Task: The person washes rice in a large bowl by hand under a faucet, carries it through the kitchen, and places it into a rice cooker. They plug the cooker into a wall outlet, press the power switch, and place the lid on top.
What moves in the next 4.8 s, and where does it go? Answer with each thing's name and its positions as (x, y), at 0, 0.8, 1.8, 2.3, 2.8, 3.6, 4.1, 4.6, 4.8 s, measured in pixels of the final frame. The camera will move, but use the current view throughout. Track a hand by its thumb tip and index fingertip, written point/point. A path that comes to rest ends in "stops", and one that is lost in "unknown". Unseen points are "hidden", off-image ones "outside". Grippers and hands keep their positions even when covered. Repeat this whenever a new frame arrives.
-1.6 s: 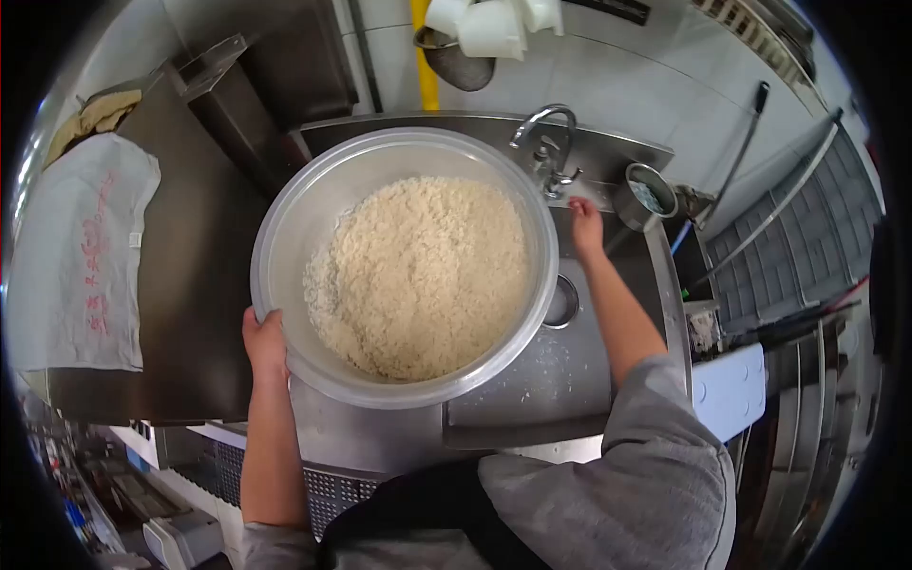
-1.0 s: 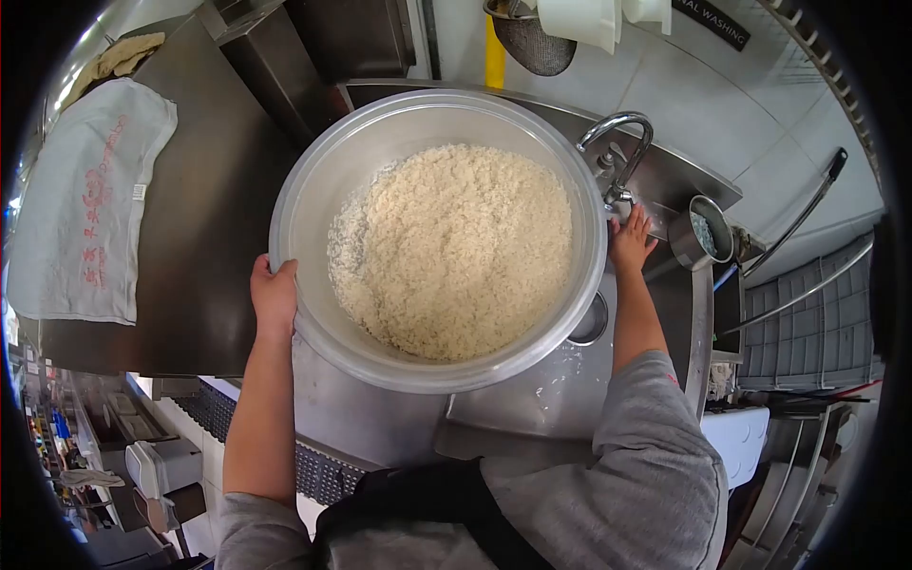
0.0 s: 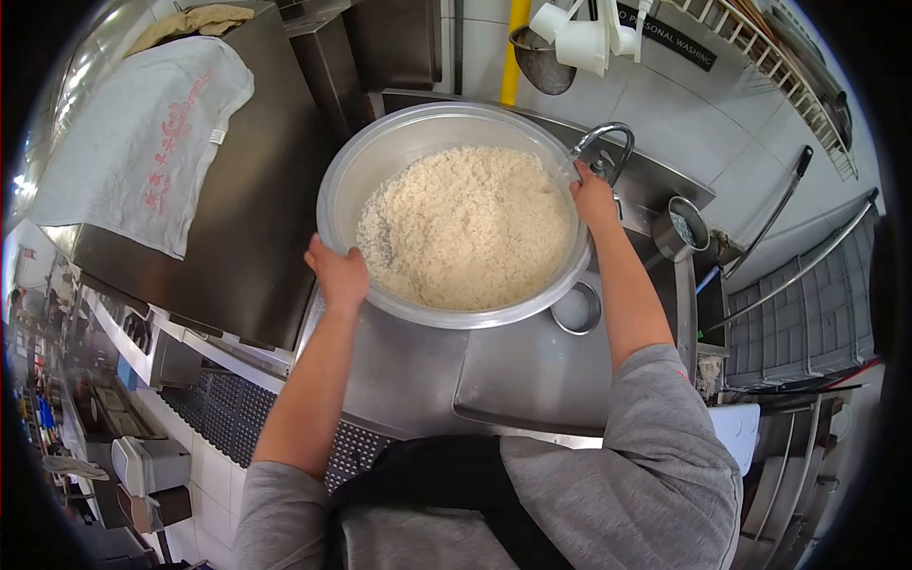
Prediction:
left hand: (347, 249)/(314, 236) (340, 210)/(319, 198) (339, 190)/(320, 194) stops

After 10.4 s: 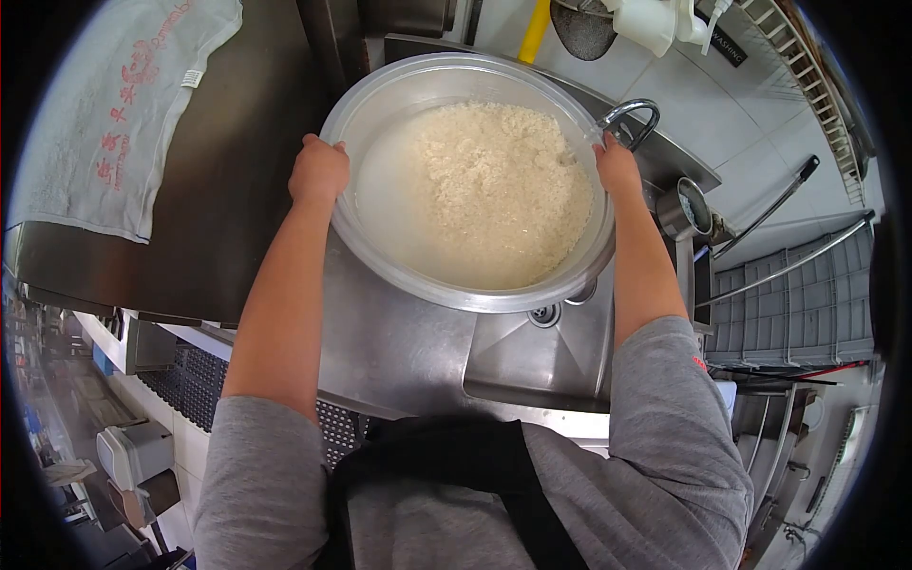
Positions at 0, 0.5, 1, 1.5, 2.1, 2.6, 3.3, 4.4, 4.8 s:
right hand: (597, 145)/(607, 133) (587, 153)/(594, 137) (507, 130)/(522, 123) (391, 192)/(404, 164) (501, 203)/(494, 184) (528, 162)/(536, 159) (566, 212)/(565, 206) (490, 191)/(510, 161) (451, 245)/(429, 209)

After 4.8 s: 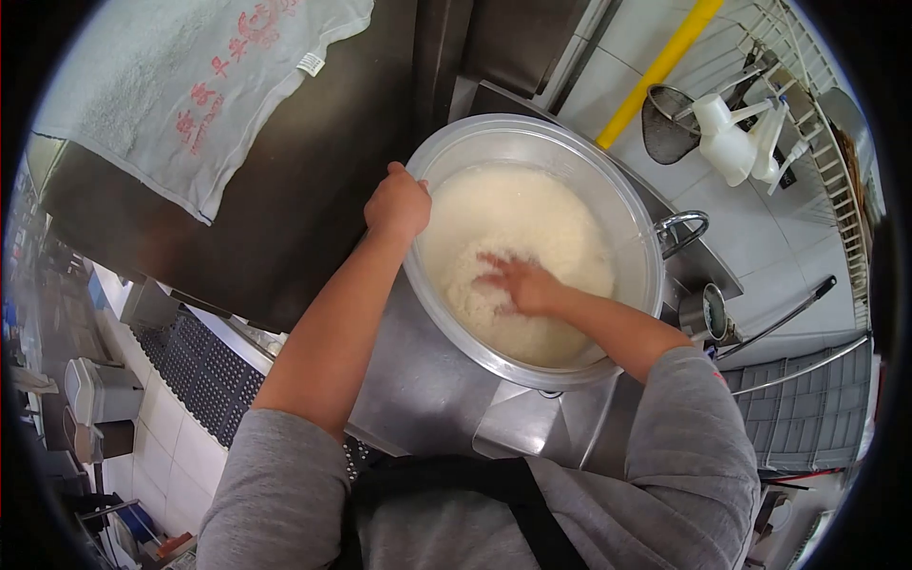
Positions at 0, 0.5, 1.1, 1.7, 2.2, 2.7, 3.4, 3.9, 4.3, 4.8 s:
right hand: (495, 308)/(484, 268) (458, 314)/(445, 275) (509, 306)/(493, 275) (451, 256)/(446, 231) (530, 292)/(528, 263) (595, 235)/(594, 233) (543, 352)/(554, 350) (525, 359)/(526, 356) (508, 251)/(510, 222) (518, 231)/(523, 217)

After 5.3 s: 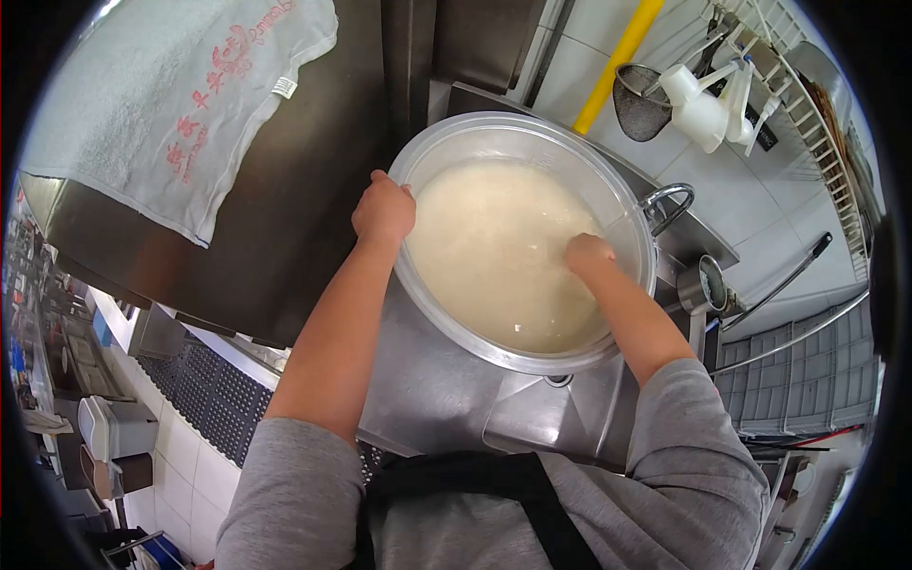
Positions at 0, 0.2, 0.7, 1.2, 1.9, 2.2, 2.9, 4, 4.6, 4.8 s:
right hand: (561, 258)/(569, 239) (506, 258)/(499, 229) (449, 261)/(449, 232) (516, 274)/(520, 249) (540, 352)/(531, 344) (598, 287)/(599, 277) (575, 220)/(575, 219) (494, 206)/(497, 188) (520, 262)/(517, 234) (511, 271)/(520, 245)

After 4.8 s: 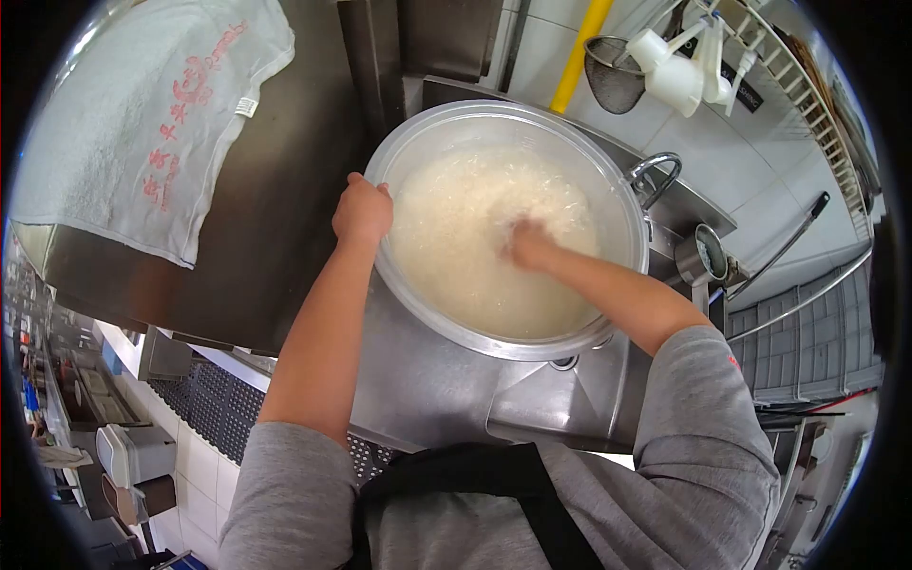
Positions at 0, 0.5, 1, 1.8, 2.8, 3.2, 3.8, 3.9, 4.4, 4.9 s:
large metal bowl of rice: (506, 229) (509, 231) (505, 232) (506, 233) (508, 232) (510, 233) (511, 235) (511, 235) (519, 254) (493, 390)
right hand: (501, 259)/(508, 232) (584, 315)/(575, 300) (483, 205)/(506, 225) (469, 198)/(499, 223) (674, 204)/(668, 208) (650, 216)/(654, 222) (649, 208)/(653, 217) (652, 207)/(653, 217) (643, 253)/(642, 226) (645, 349)/(636, 323)

